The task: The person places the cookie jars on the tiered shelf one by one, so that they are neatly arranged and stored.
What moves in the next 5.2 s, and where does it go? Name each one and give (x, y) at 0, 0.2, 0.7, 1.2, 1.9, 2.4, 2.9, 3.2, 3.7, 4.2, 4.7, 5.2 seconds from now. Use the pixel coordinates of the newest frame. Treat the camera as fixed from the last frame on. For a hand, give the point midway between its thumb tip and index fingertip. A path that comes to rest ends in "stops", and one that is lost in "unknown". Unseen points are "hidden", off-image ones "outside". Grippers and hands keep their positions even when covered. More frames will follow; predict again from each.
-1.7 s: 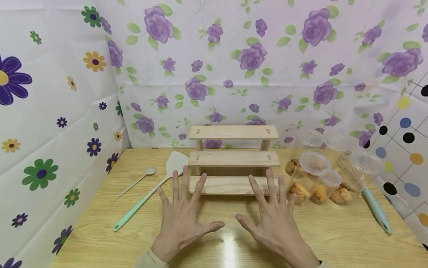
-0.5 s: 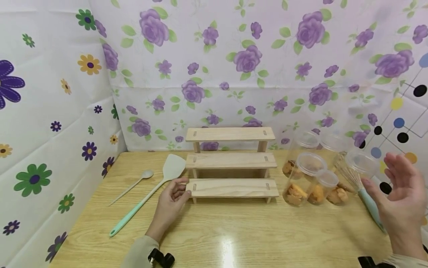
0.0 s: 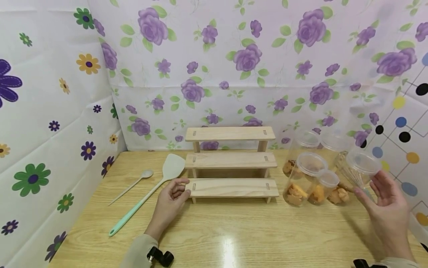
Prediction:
tall clear jar of small cookies: (350, 179) (350, 179) (350, 179) (350, 178) (382, 153) (370, 117) (324, 101) (299, 99) (256, 98) (224, 106) (201, 108) (195, 109)
right hand: (358, 179) (349, 181) (341, 184) (343, 184) (374, 161) (359, 128) (316, 112) (293, 107) (253, 108) (223, 113) (203, 113) (198, 115)

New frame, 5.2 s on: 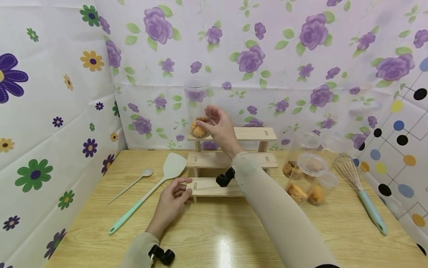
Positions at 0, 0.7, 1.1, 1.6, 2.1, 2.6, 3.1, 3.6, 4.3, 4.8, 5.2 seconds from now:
short clear jar of orange cookies: (322, 188) (322, 188) (322, 188) (322, 188) (322, 188) (322, 188) (322, 188) (322, 188) (324, 187) (326, 186) (333, 182)
right hand: (201, 115) (209, 114) (220, 117) (259, 123) (295, 135) (337, 153) (338, 175) (323, 184) (314, 189) (318, 189) (325, 185)

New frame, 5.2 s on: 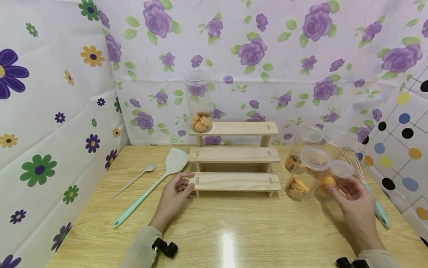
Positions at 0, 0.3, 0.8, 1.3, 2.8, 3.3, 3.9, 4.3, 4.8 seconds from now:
short clear jar of orange cookies: (335, 176) (350, 167) (363, 145) (325, 127) (236, 110) (227, 115) stops
right hand: (327, 180) (340, 172) (349, 149) (315, 134) (233, 112) (224, 114) (227, 112) (238, 103) (276, 96)

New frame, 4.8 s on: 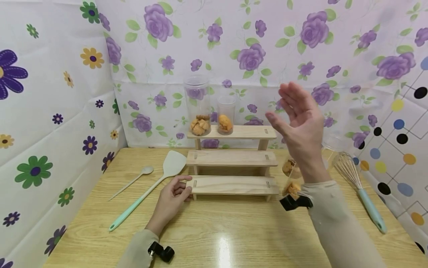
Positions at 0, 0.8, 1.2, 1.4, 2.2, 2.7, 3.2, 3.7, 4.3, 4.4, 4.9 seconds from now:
tall clear jar of square biscuits: (298, 182) (298, 182) (298, 182) (298, 182) (303, 178) (304, 178) (304, 177) (310, 167) (308, 147) (306, 139) (288, 120)
right hand: (274, 100) (329, 134) (324, 159) (321, 165) (297, 183) (295, 185) (296, 184) (300, 182) (297, 152) (295, 148) (279, 129)

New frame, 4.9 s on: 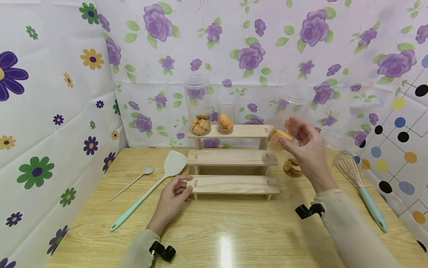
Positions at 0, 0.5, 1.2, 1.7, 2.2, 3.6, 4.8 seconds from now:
tall clear jar of square biscuits: (288, 119) (270, 109) (256, 106) stops
right hand: (279, 129) (264, 118) (252, 114) (251, 114) (255, 112) (318, 131) (332, 151)

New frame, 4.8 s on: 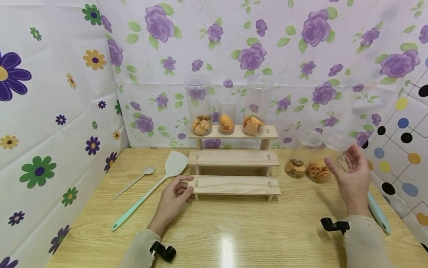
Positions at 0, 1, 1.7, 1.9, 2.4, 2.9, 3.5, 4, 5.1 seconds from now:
wide clear jar of round cookies: (328, 158) (327, 158) (336, 152) (342, 149) (351, 137) (347, 130) (329, 122) (295, 122) (232, 128)
right hand: (333, 152) (320, 160) (326, 157) (330, 155) (339, 144) (335, 138) (318, 132) (288, 132) (230, 136)

